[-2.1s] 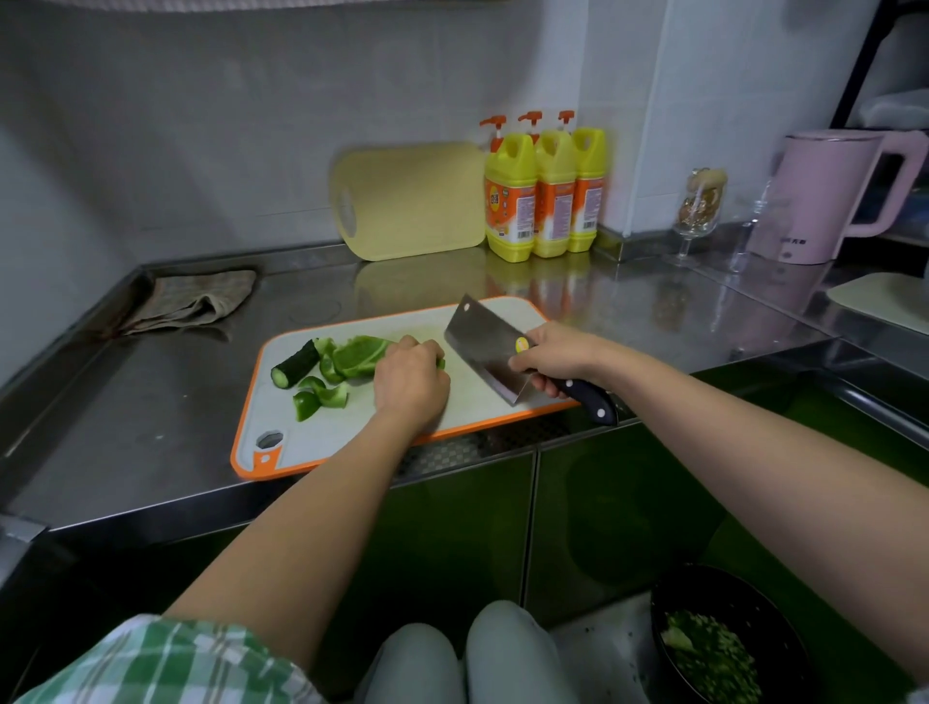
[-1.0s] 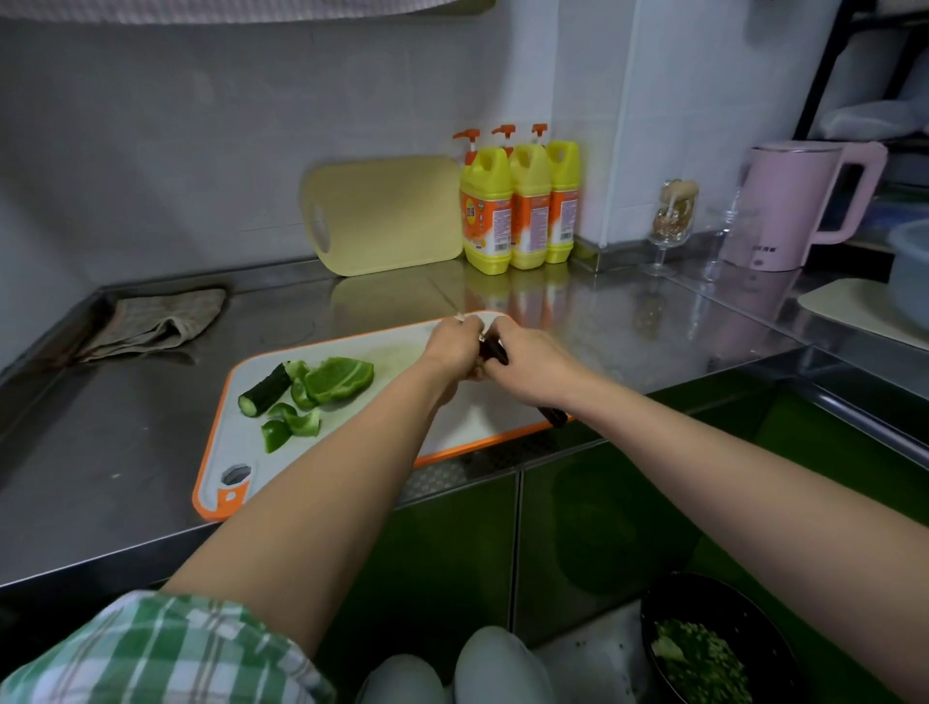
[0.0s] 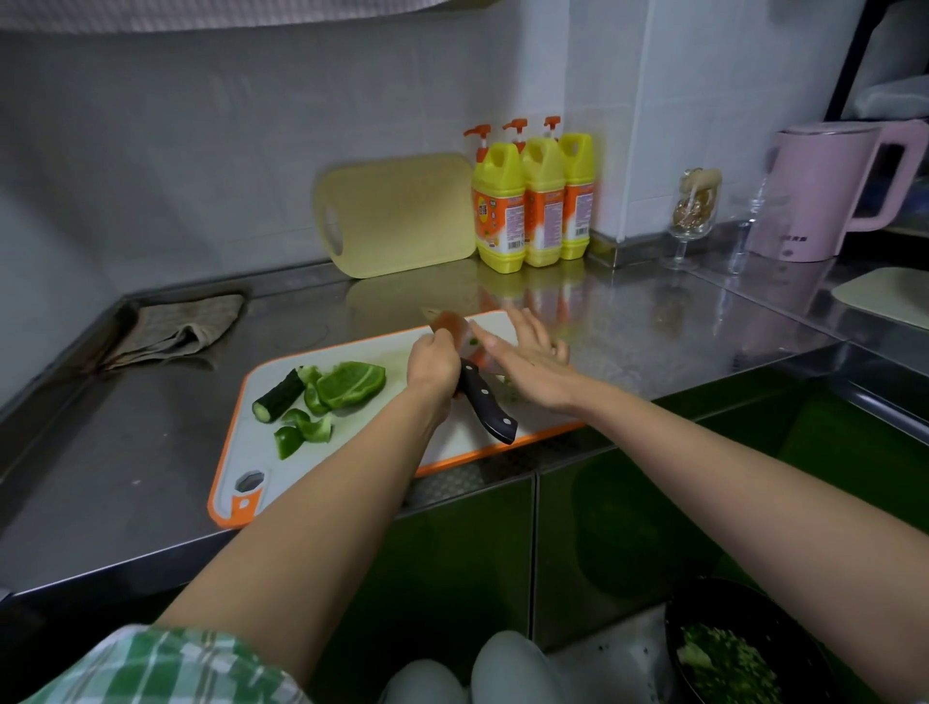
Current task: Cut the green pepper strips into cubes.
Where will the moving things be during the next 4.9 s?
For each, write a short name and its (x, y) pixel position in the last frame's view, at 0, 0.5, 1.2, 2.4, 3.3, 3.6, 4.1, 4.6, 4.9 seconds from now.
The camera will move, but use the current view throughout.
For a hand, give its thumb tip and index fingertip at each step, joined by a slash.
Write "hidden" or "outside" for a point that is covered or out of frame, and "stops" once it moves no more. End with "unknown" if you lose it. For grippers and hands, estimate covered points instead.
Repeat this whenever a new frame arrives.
steel cleaver with black handle: (464, 359) (464, 359) (429, 344) (467, 362) (464, 369) (451, 393) (498, 360) (471, 370) (471, 370)
green pepper piece: (480, 380) (415, 354) (404, 350) hidden hidden hidden (441, 400) (436, 404) (446, 401)
left hand: (440, 338)/(463, 349) (435, 342)/(453, 354) (405, 329)/(428, 346) (450, 422)/(413, 415) (377, 373)/(362, 368) (358, 365)/(342, 360) (427, 400)/(419, 381) (441, 421)/(420, 392) (451, 416)/(435, 403)
right hand: (488, 338)/(474, 317) (487, 333)/(495, 323) (460, 312)/(451, 321) (488, 365)/(488, 378) (479, 375)/(478, 385) (470, 395)/(469, 406) (519, 366)/(516, 376) (492, 376)/(492, 389) (492, 369)/(494, 385)

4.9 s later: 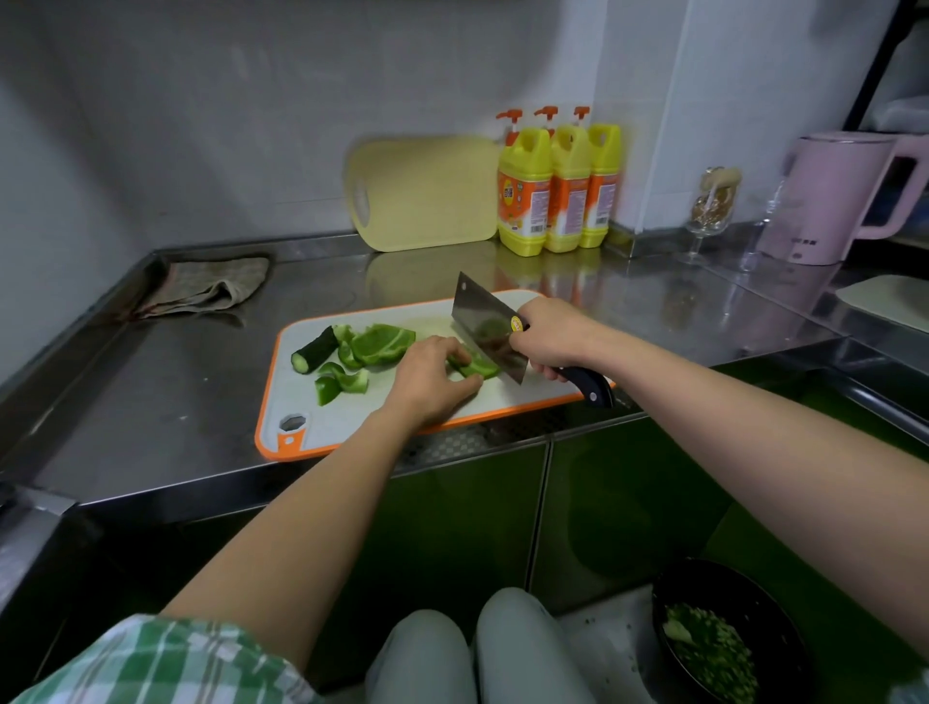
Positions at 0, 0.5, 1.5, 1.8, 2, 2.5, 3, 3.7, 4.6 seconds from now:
steel cleaver with black handle: (504, 334) (501, 344) (498, 323) (494, 342) (491, 345) (480, 335) (491, 326) (483, 343) (490, 341)
right hand: (523, 335)/(524, 349) (520, 344)/(525, 356) (520, 331)/(520, 342) (518, 347)/(521, 364) (520, 359)/(519, 376) (504, 350)/(506, 370) (513, 328)/(516, 345) (514, 356)/(513, 374) (513, 343)/(515, 358)

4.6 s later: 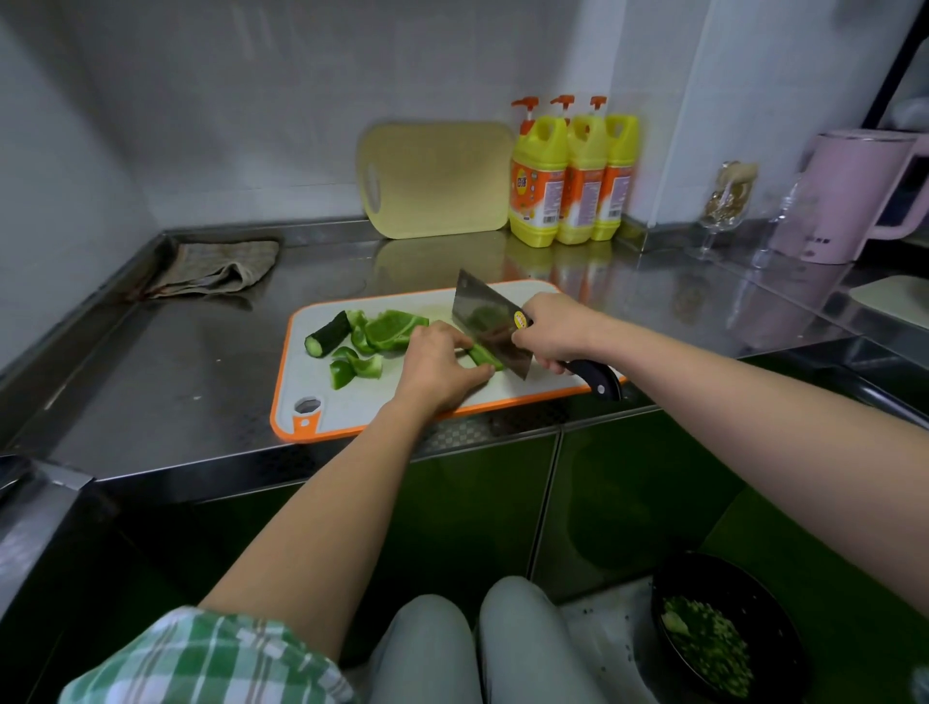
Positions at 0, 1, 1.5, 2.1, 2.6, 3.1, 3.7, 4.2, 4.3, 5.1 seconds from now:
steel cleaver with black handle: (507, 329) (503, 323) (509, 334) (507, 338) (487, 325) (501, 327) (505, 336) (499, 339) (491, 334) (500, 337)
right hand: (529, 332)/(532, 347) (521, 338)/(520, 350) (529, 337)/(532, 351) (534, 343)/(534, 358) (512, 346)/(509, 358) (523, 332)/(526, 353) (525, 341)/(530, 355) (528, 349)/(527, 365) (522, 356)/(520, 366) (522, 347)/(524, 359)

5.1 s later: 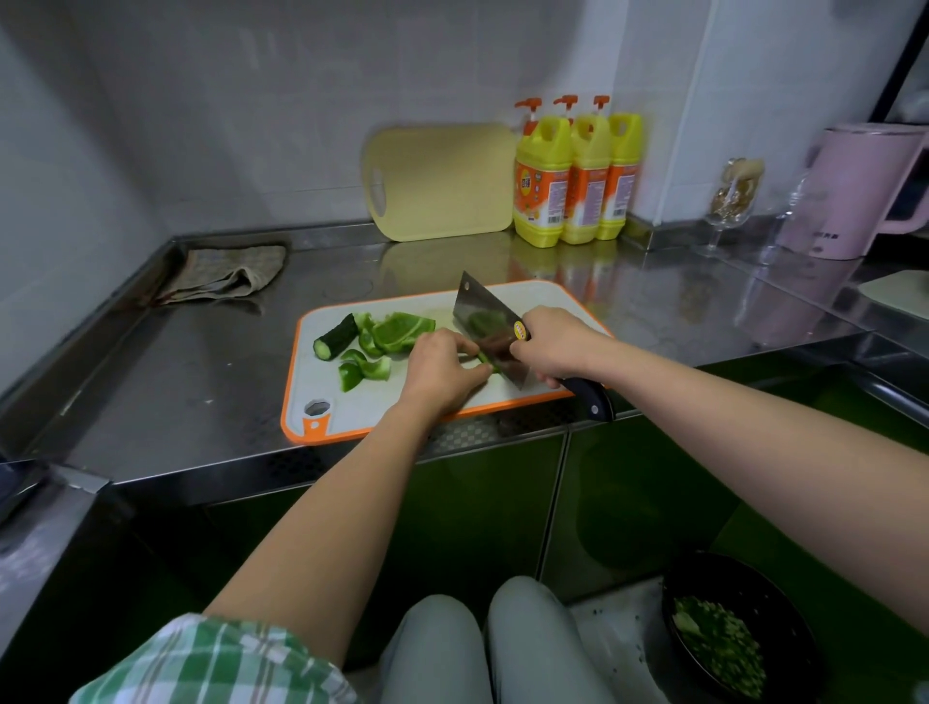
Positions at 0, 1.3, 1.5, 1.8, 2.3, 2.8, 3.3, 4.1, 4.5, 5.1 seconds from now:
steel cleaver with black handle: (507, 338) (502, 333) (495, 328) (502, 309) (556, 293) (554, 295) (542, 304) (528, 320) stops
green pepper piece: (486, 360) (487, 360) (488, 358) (485, 358) (502, 346) (513, 349) (486, 346) (480, 353) (485, 349) (488, 345)
left hand: (488, 366)/(474, 354) (489, 363)/(478, 356) (489, 364)/(476, 358) (490, 365)/(476, 354) (484, 350)/(505, 328) (506, 345)/(503, 339) (486, 350)/(478, 342) (478, 332)/(466, 348) (484, 346)/(481, 336) (490, 347)/(483, 337)
right hand: (529, 347)/(531, 360) (527, 340)/(527, 361) (524, 350)/(521, 361) (513, 326)/(515, 344) (556, 301)/(559, 313) (556, 305)/(558, 313) (546, 313)/(552, 324) (538, 328)/(546, 337) (545, 333)/(547, 342) (552, 329)/(551, 341)

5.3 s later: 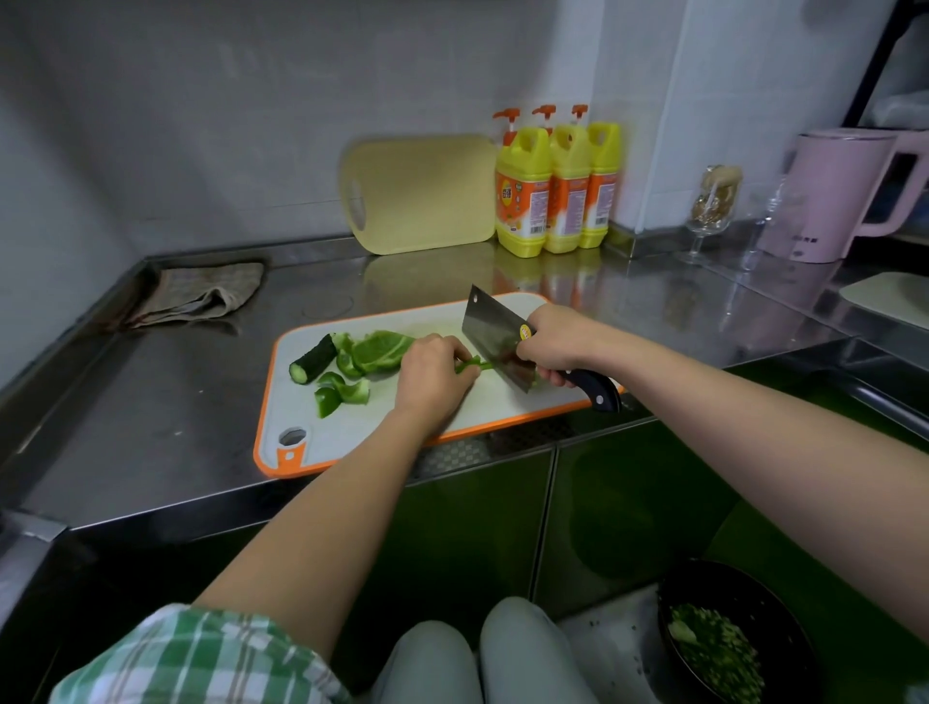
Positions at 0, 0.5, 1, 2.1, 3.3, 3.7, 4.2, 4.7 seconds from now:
steel cleaver with black handle: (512, 343) (496, 334) (488, 338) (492, 332) (481, 340) (490, 333) (476, 337) (484, 342)
right hand: (533, 346)/(533, 363) (518, 349)/(516, 355) (517, 362)/(513, 369) (512, 345)/(511, 358) (509, 363)/(507, 375) (512, 347)/(511, 363) (497, 352)/(498, 364) (513, 356)/(512, 372)

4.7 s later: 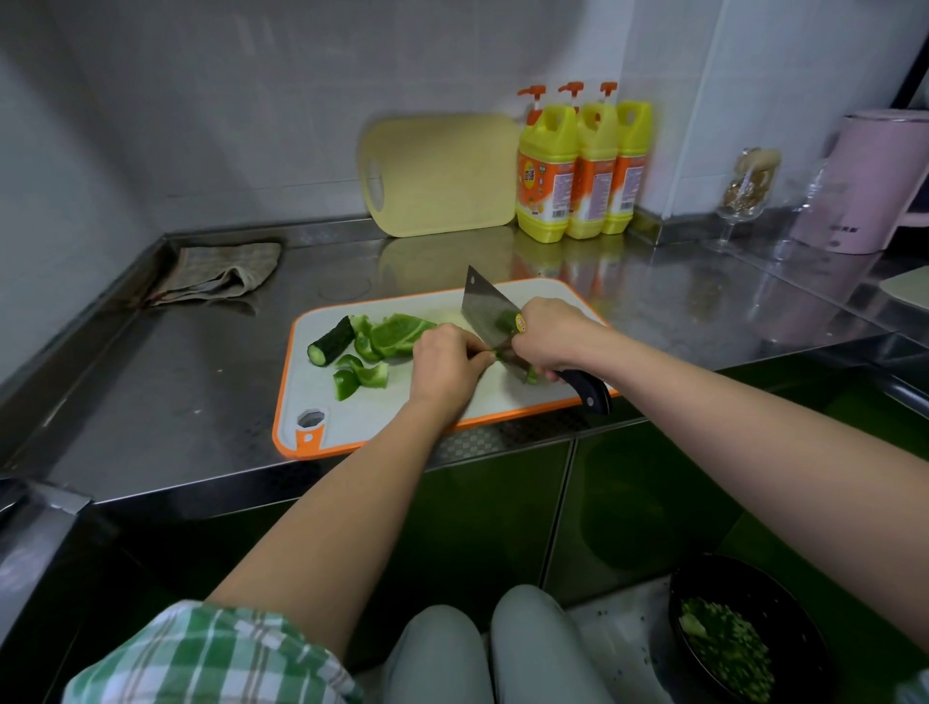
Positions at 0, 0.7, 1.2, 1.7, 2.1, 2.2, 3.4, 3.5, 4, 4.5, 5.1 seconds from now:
left hand: (493, 352)/(488, 353) (485, 357)/(477, 360) (488, 354)/(479, 357) (485, 355)/(479, 364) (482, 357)/(481, 360) (482, 359)/(481, 361) (481, 355)/(485, 354) (476, 356)/(484, 354) (481, 355)/(480, 354) (487, 353)/(480, 358) (474, 355)/(477, 360)
right hand: (536, 343)/(535, 360) (536, 351)/(530, 362) (524, 330)/(523, 343) (526, 349)/(525, 364) (534, 341)/(532, 359) (535, 346)/(532, 362) (521, 336)/(521, 355) (530, 338)/(527, 354) (521, 350)/(518, 361) (529, 342)/(526, 362) (520, 338)/(517, 353)

